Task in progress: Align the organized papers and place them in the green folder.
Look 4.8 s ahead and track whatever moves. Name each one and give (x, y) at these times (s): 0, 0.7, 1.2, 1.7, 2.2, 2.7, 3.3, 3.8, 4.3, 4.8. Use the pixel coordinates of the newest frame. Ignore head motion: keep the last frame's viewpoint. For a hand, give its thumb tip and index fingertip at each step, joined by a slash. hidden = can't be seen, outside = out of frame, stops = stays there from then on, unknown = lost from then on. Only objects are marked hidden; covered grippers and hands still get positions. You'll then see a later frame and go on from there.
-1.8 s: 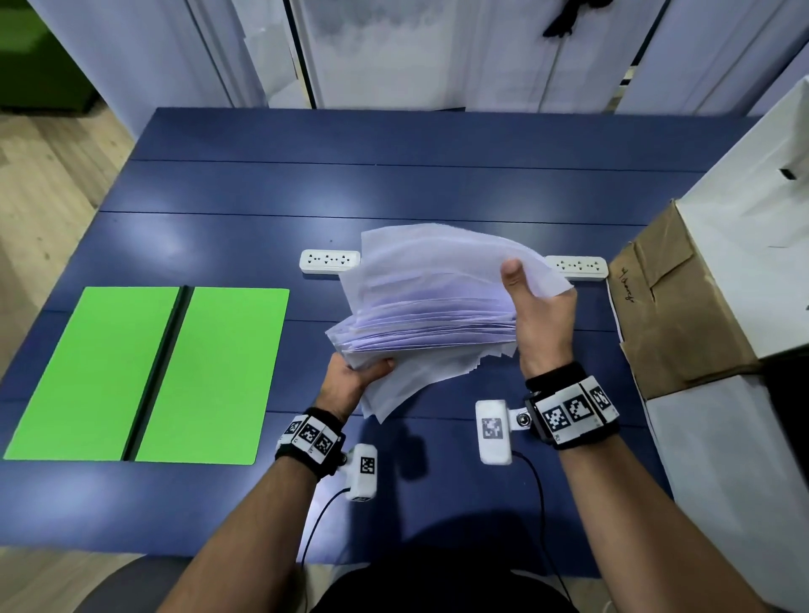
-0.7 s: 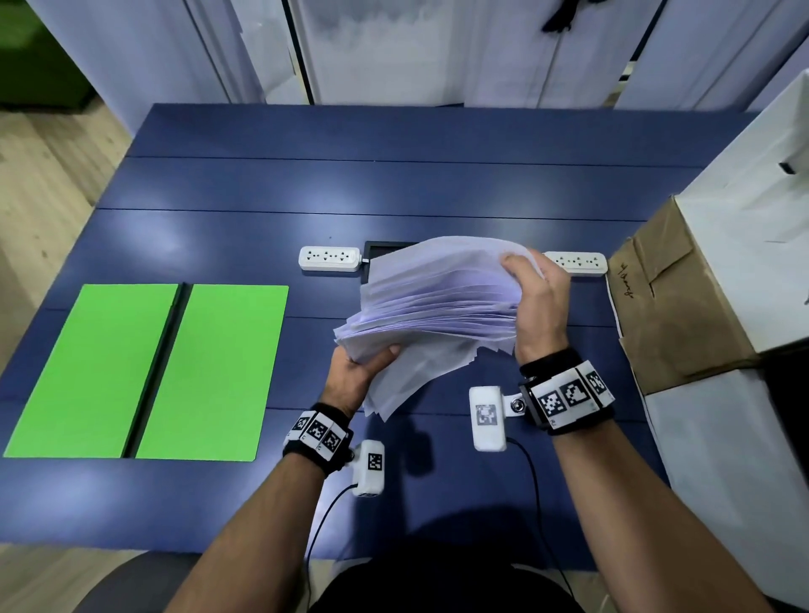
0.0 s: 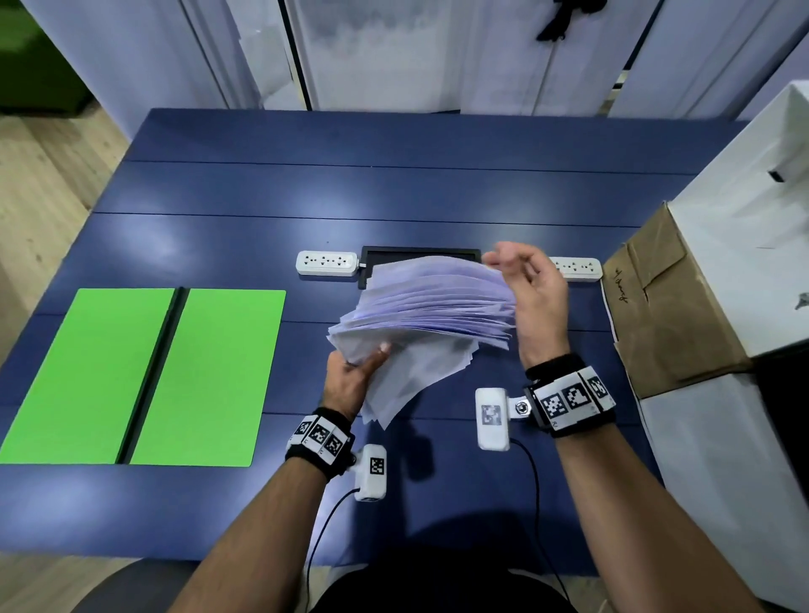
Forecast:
left hand: (387, 348)/(387, 338) (376, 347)/(370, 325) (383, 359)/(373, 329) (385, 360)/(375, 327) (373, 358)/(371, 340) (383, 355)/(377, 328) (356, 279)/(348, 324) (340, 297)/(350, 303) (381, 331)/(362, 313) (386, 343)/(373, 323)
right hand: (499, 255)/(499, 248) (464, 338)/(476, 318) (454, 351)/(459, 332) (446, 352)/(454, 326) (450, 347)/(455, 330) (450, 339)/(468, 307) (453, 333)/(461, 316) (458, 323)/(462, 310) (465, 312)/(468, 306) (491, 293)/(488, 296)

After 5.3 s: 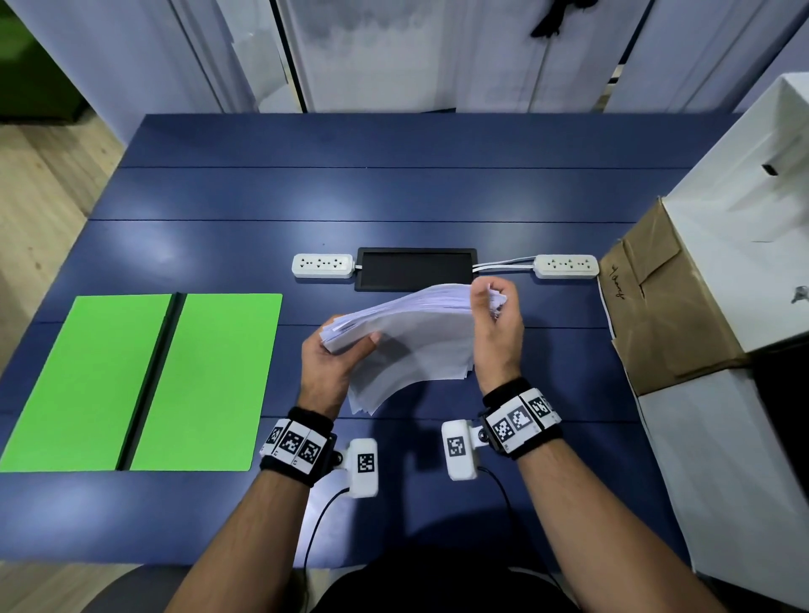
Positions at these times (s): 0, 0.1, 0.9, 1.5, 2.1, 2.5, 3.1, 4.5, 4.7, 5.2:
stack of white papers: (412, 337) (411, 337) (411, 341) (428, 340) (413, 339) (415, 331) (423, 356) stops
left hand: (379, 340)/(367, 324) (377, 338)/(367, 323) (375, 342)/(366, 328) (416, 311)/(418, 300) (345, 329)/(341, 319) (349, 371)/(345, 350) (356, 399)/(346, 377) (353, 389)/(344, 371) (353, 391)/(347, 366) (352, 374)/(343, 358)
right hand: (477, 282)/(478, 287) (469, 289)/(476, 285) (448, 322)/(461, 311) (452, 324)/(455, 311) (488, 335)/(497, 314) (484, 337)/(496, 332) (472, 390)/(482, 356) (484, 381)/(487, 347) (481, 374)/(487, 344) (482, 360)/(491, 338)

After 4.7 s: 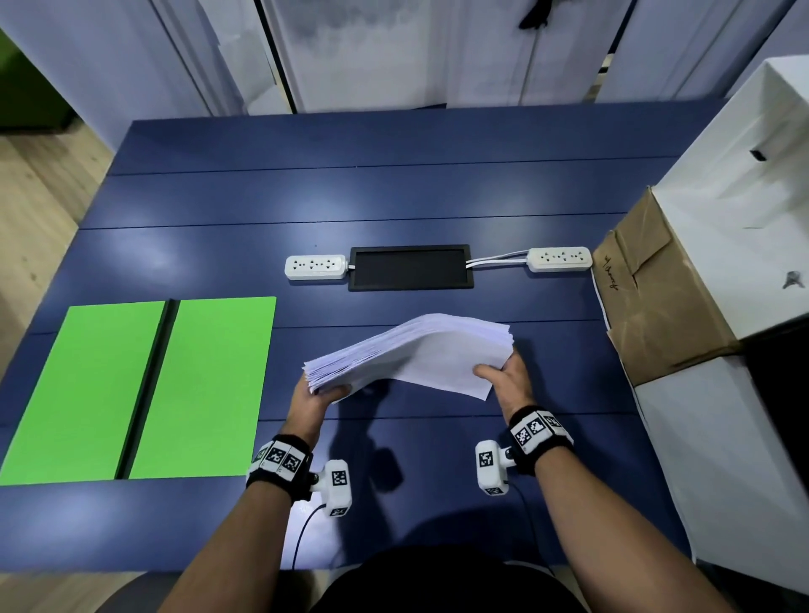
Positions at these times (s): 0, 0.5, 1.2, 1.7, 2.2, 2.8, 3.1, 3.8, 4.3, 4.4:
left hand: (348, 392)/(342, 367) (346, 375)/(337, 359) (339, 358)/(331, 349) (320, 340)/(328, 351) (348, 366)/(335, 353) (352, 391)/(348, 374) (354, 393)/(352, 377) (346, 377)/(327, 363) (362, 350)/(355, 335) (387, 341)/(384, 332)
right hand: (476, 370)/(480, 340) (476, 357)/(484, 334) (495, 328)/(495, 349) (493, 329)/(488, 345) (479, 358)/(482, 344) (476, 373)/(483, 352) (474, 375)/(479, 355) (481, 363)/(491, 339) (477, 356)/(486, 350) (476, 357)/(486, 351)

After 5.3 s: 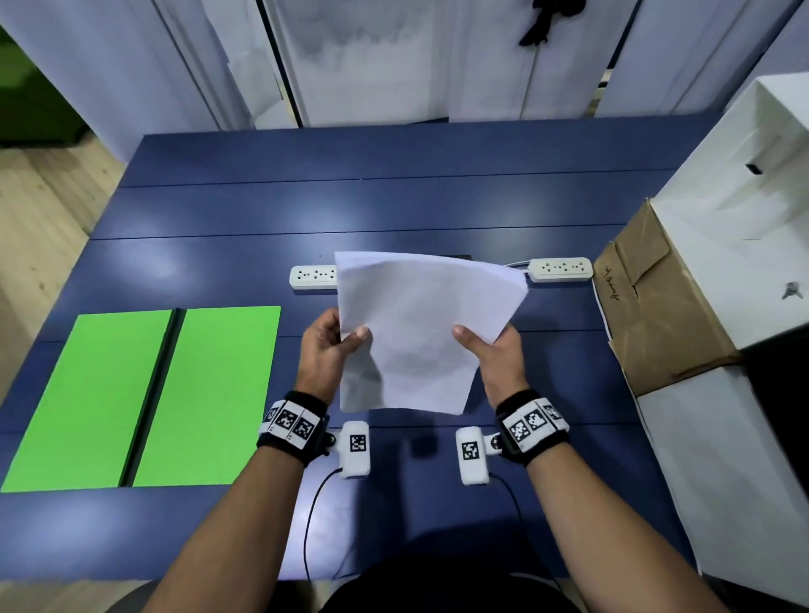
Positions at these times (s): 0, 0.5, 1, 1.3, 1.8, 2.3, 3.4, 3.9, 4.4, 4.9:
stack of white papers: (417, 331) (413, 350) (415, 345) (414, 345) (413, 337) (413, 340) (384, 414) (392, 414) (447, 422) (467, 432)
green folder: (154, 393) (154, 393) (154, 393) (154, 393) (154, 393) (154, 393) (154, 393) (145, 393) (276, 428) (298, 429)
left hand: (366, 337)/(364, 320) (382, 359)/(377, 337) (386, 333)/(372, 328) (388, 341)/(374, 322) (387, 344)/(380, 328) (382, 351)/(378, 341) (359, 417)/(356, 402) (244, 445)/(236, 416) (377, 496)/(377, 451) (284, 485)/(280, 438)
right hand: (455, 331)/(463, 313) (446, 350)/(461, 329) (450, 334)/(462, 318) (455, 320)/(459, 312) (446, 330)/(452, 317) (447, 351)/(449, 338) (411, 415)/(411, 403) (415, 420)/(419, 405) (470, 432)/(473, 418) (491, 441)/(492, 429)

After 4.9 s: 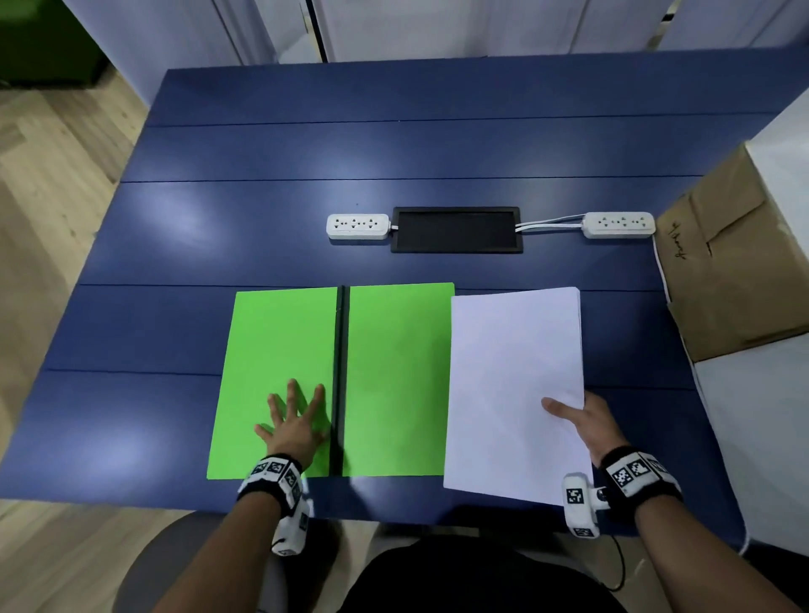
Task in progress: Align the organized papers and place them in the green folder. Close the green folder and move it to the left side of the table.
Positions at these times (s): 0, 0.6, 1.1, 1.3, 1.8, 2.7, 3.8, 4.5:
stack of white papers: (517, 389) (471, 379) (471, 379) (472, 379) (472, 377) hidden hidden hidden
green folder: (340, 379) (413, 380) (413, 380) (412, 380) (417, 379) (477, 380) (251, 353) (199, 316)
left hand: (327, 432)/(322, 387) (405, 436)/(396, 389) (389, 434)/(365, 389) (328, 430)/(287, 419) (298, 393)/(318, 399) (435, 408)/(422, 410) (303, 396)/(268, 357) (232, 357)/(244, 331)
right hand: (543, 400)/(544, 388) (493, 390)/(496, 386) (508, 383)/(527, 375) (530, 395)/(543, 390) (544, 385)/(540, 391) (539, 395)/(536, 393) (504, 410)/(505, 382) (503, 411)/(503, 385)

